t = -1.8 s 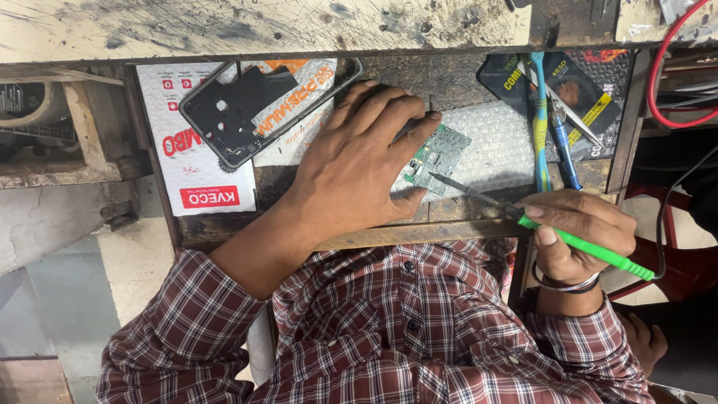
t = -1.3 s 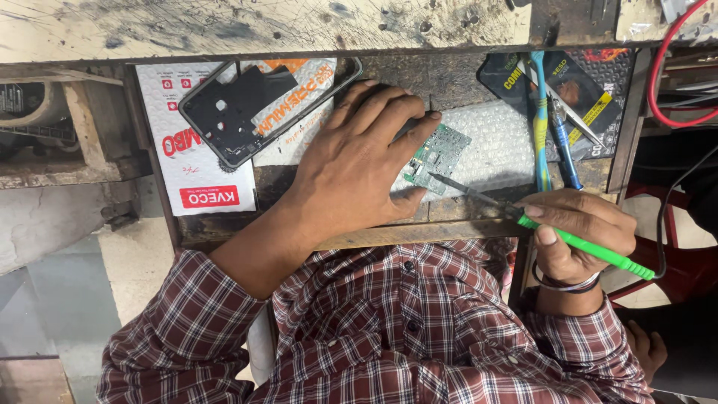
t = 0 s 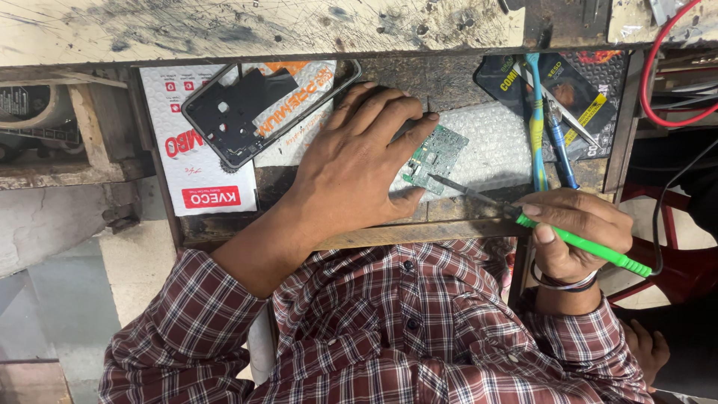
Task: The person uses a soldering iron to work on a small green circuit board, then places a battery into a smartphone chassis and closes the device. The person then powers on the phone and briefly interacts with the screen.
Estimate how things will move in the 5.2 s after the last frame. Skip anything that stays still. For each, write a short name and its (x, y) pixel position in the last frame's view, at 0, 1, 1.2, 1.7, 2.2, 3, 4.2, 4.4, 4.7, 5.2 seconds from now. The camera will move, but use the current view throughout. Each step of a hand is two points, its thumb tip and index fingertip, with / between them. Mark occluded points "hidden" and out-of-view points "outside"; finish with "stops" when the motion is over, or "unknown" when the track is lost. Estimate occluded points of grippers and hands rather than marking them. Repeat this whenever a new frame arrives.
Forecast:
green-handled soldering iron: (544, 229) (542, 231) (543, 228) (542, 228) (541, 228) (543, 231) (541, 226) (543, 226) (538, 227) (530, 220)
right hand: (538, 224)/(533, 209) (536, 225)/(531, 210) (540, 226)/(533, 208) (537, 225)/(532, 209) (537, 225)/(531, 208) (536, 225)/(531, 210) (540, 225)/(533, 209) (540, 221)/(534, 205) (534, 222)/(528, 206) (527, 214)/(522, 203)

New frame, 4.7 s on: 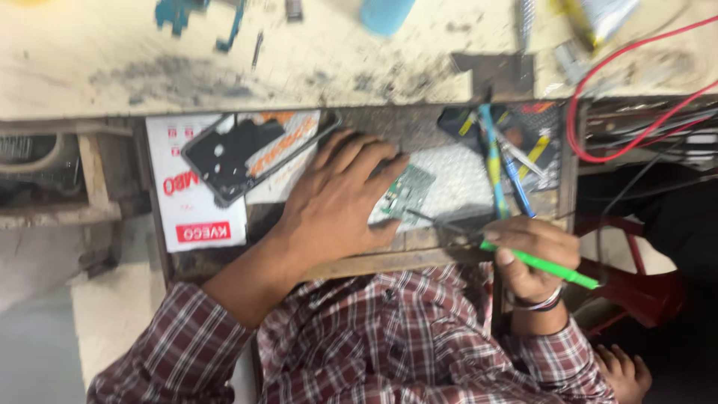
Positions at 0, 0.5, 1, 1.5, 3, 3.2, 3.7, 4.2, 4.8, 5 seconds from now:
left hand: (393, 225)/(400, 158) (391, 224)/(397, 158) (390, 223)/(398, 159) (389, 223)/(395, 160) (386, 220)/(397, 188) (379, 231)/(391, 159) (382, 228)/(398, 159) (385, 227)/(399, 159) (389, 226)/(406, 159) (389, 227)/(405, 163)
right hand: (501, 248)/(496, 234) (494, 241)/(490, 232) (494, 241)/(488, 232) (495, 241)/(489, 230) (514, 238)/(503, 225) (509, 239)/(501, 226) (500, 240)/(494, 226) (500, 240)/(495, 228) (509, 248)/(501, 230) (507, 248)/(501, 232)

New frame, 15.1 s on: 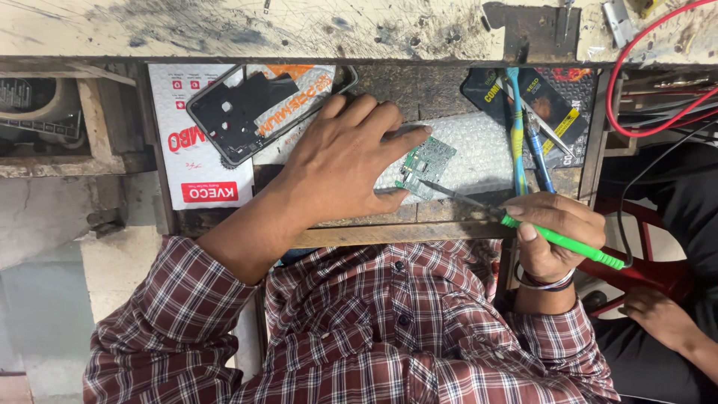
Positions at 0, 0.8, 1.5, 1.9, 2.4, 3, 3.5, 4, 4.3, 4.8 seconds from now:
green-handled soldering iron: (525, 228) (595, 255) outside outside outside outside outside outside outside hidden
right hand: (525, 224)/(519, 212) (594, 260)/(607, 227) outside outside outside outside outside outside outside outside

